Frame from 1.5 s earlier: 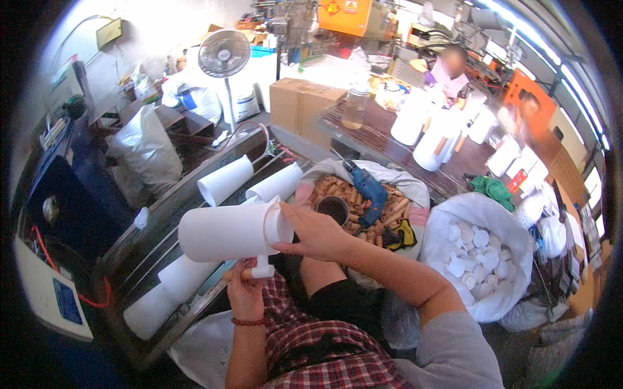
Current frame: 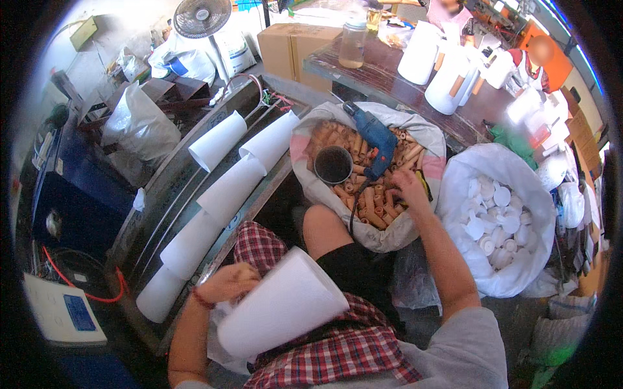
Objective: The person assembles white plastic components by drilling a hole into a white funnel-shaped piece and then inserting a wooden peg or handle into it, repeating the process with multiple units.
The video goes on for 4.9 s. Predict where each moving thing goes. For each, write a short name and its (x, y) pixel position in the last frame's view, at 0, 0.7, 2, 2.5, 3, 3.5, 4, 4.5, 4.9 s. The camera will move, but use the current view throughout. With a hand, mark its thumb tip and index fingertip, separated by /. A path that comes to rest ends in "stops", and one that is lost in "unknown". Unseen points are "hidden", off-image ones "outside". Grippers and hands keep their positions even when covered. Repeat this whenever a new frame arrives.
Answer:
white plastic jug with wooden handle: (282, 303) (294, 281) (294, 281) (294, 281) (294, 281) (294, 281) (294, 281) (314, 296) (244, 306)
blue electric drill: (374, 133) (375, 127) (366, 194) (332, 226) (331, 227) (328, 226) (330, 225) (336, 224) (334, 229)
left hand: (254, 282)/(251, 278) (328, 166)/(333, 163) (253, 189)/(254, 188) (235, 234)/(235, 232) (228, 239)/(229, 238) (231, 236)/(235, 236) (235, 240)/(239, 238) (280, 278)/(280, 276) (214, 275)/(216, 281)
right hand: (395, 174)/(395, 172) (377, 147)/(372, 151) (385, 210)/(374, 214) (356, 237)/(346, 237) (358, 237)/(347, 240) (368, 234)/(360, 236) (372, 234)/(365, 238) (375, 230)/(367, 236) (376, 230)/(363, 238)

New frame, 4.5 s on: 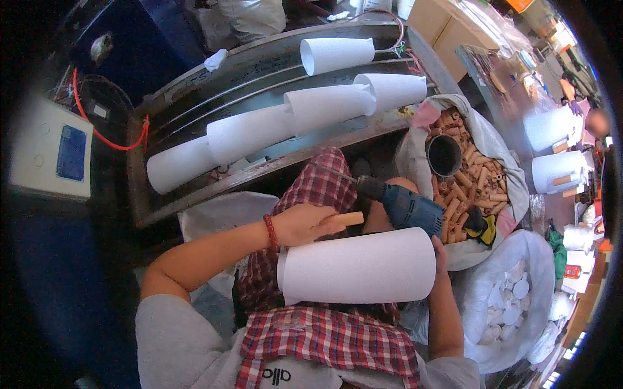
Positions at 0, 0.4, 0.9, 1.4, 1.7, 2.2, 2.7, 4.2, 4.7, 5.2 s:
white plastic jug with wooden handle: (357, 267) (276, 235) (281, 234) (282, 237) (285, 238) (303, 242) (305, 244) (359, 245) (345, 260) (540, 166)
blue electric drill: (413, 209) (413, 216) (412, 217) (410, 219) (408, 219) (409, 219) (411, 220) (495, 158) stops
left hand: (338, 230)/(333, 224) (264, 182)/(259, 189) (277, 177)/(276, 179) (281, 182)/(278, 184) (289, 184)/(282, 185) (310, 192)/(298, 187) (307, 197)/(297, 189) (333, 242)/(341, 207) (241, 147)/(270, 135) (240, 129)/(261, 151)
right hand: (431, 236)/(419, 235) (436, 239)/(418, 237) (436, 240)/(419, 238) (435, 242)/(417, 237) (433, 244)/(416, 236) (427, 246)/(416, 237) (425, 249)/(416, 232) (485, 184)/(484, 181) (296, 245)/(304, 229) (566, 180)/(556, 187)

